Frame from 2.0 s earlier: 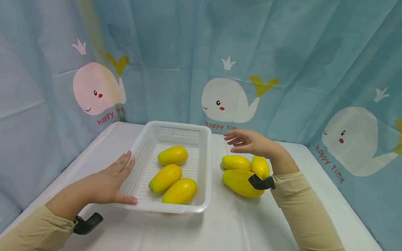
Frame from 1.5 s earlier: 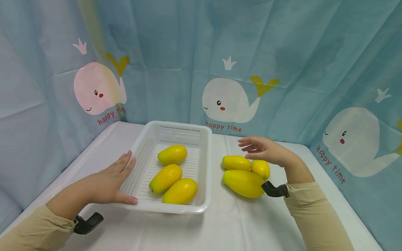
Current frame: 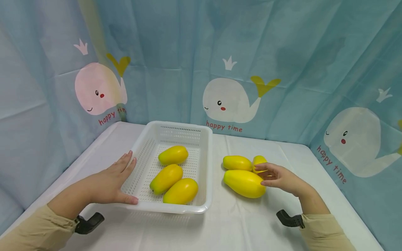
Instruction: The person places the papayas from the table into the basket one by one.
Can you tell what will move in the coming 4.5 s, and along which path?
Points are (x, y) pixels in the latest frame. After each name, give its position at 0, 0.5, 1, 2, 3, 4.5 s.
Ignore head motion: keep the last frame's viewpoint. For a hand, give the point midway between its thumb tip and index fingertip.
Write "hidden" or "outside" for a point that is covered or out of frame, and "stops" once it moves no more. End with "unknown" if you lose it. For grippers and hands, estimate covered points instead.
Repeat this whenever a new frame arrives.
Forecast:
large yellow papaya: (244, 183) (244, 184) (243, 188) (241, 188) (247, 177) (223, 137)
right hand: (254, 177) (249, 182) (248, 187) (246, 186) (253, 177) (228, 137)

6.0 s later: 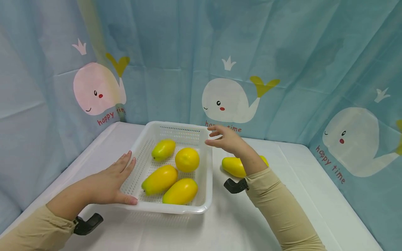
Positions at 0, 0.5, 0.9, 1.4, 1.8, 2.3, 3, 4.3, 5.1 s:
right hand: (202, 136) (207, 138) (217, 137) (233, 138) (248, 144) (255, 155) (260, 163) (265, 168) (267, 163)

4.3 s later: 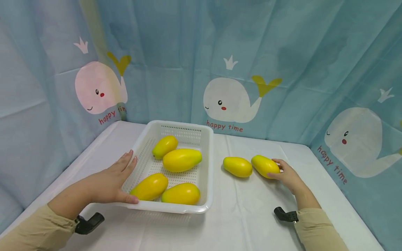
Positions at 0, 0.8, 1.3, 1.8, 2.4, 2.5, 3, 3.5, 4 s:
small yellow papaya: (266, 167) (267, 162) (261, 148) (250, 137) (229, 128) (224, 128) (202, 136) (186, 144) (180, 153)
right hand: (266, 168) (268, 163) (263, 148) (252, 138) (229, 128) (225, 128) (202, 135) (187, 144) (180, 149)

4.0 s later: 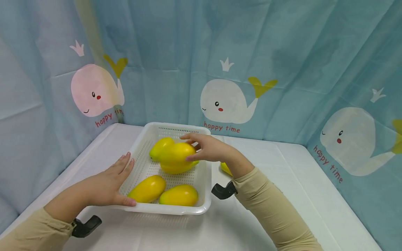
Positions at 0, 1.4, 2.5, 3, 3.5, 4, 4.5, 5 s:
small yellow papaya: (177, 154) (185, 176) stops
small yellow papaya: (225, 168) (225, 168) (225, 168) (225, 168) (236, 166) stops
right hand: (178, 150) (209, 143) (239, 153) (238, 160) (236, 164) (234, 166) stops

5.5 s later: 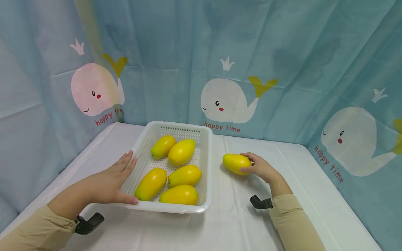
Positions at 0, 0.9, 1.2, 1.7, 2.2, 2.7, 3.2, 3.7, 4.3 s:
small yellow papaya: (237, 164) (234, 145) (225, 139) (206, 133) (187, 134) (172, 139) (165, 143) (154, 165) (154, 165)
right hand: (236, 163) (233, 145) (225, 138) (205, 132) (187, 132) (171, 137) (163, 140) (169, 144) (176, 144)

